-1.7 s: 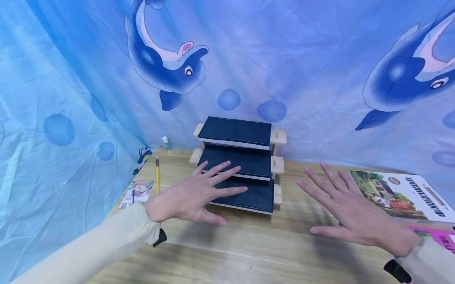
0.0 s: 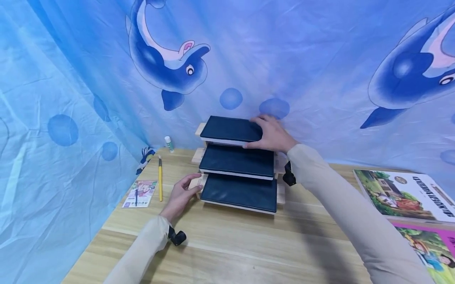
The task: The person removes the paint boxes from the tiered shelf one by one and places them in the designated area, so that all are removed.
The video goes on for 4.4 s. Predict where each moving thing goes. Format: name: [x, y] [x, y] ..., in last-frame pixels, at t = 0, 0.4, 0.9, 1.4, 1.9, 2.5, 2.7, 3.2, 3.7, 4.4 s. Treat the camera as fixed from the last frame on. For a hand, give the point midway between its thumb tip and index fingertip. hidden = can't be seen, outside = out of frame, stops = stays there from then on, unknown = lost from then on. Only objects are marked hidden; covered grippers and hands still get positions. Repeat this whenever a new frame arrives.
dark blue paint box: [237, 131] [238, 132] [238, 132] [246, 130] [263, 131] [289, 149] [300, 157] [324, 169] [337, 173] [332, 180]
right hand: [242, 132] [239, 135] [240, 135] [250, 135] [269, 137] [295, 157] [307, 166] [332, 181] [345, 185] [337, 188]

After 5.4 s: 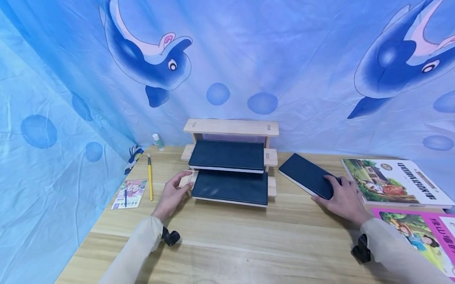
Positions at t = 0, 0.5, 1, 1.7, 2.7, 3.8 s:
right hand: [318, 187] [321, 187] [294, 177] [242, 166] [230, 161] [240, 163]

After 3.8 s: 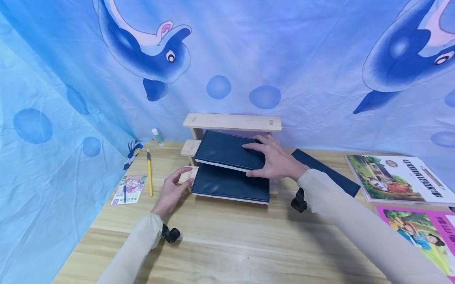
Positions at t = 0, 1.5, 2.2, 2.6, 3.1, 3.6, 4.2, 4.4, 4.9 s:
dark blue paint box: [236, 155] [315, 205] [324, 220] stops
right hand: [241, 161] [321, 222] [326, 235] [324, 235] [323, 236] [323, 236] [298, 216] [280, 209] [246, 192]

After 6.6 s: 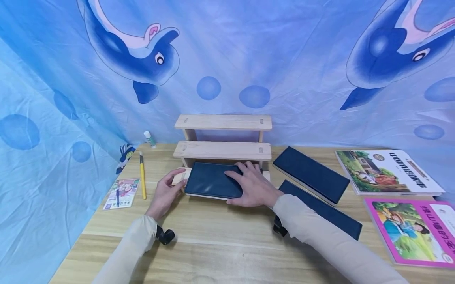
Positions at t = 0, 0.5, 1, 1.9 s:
dark blue paint box: [224, 181] [227, 187] [239, 204] [262, 237]
right hand: [221, 189] [226, 194] [238, 211] [257, 248]

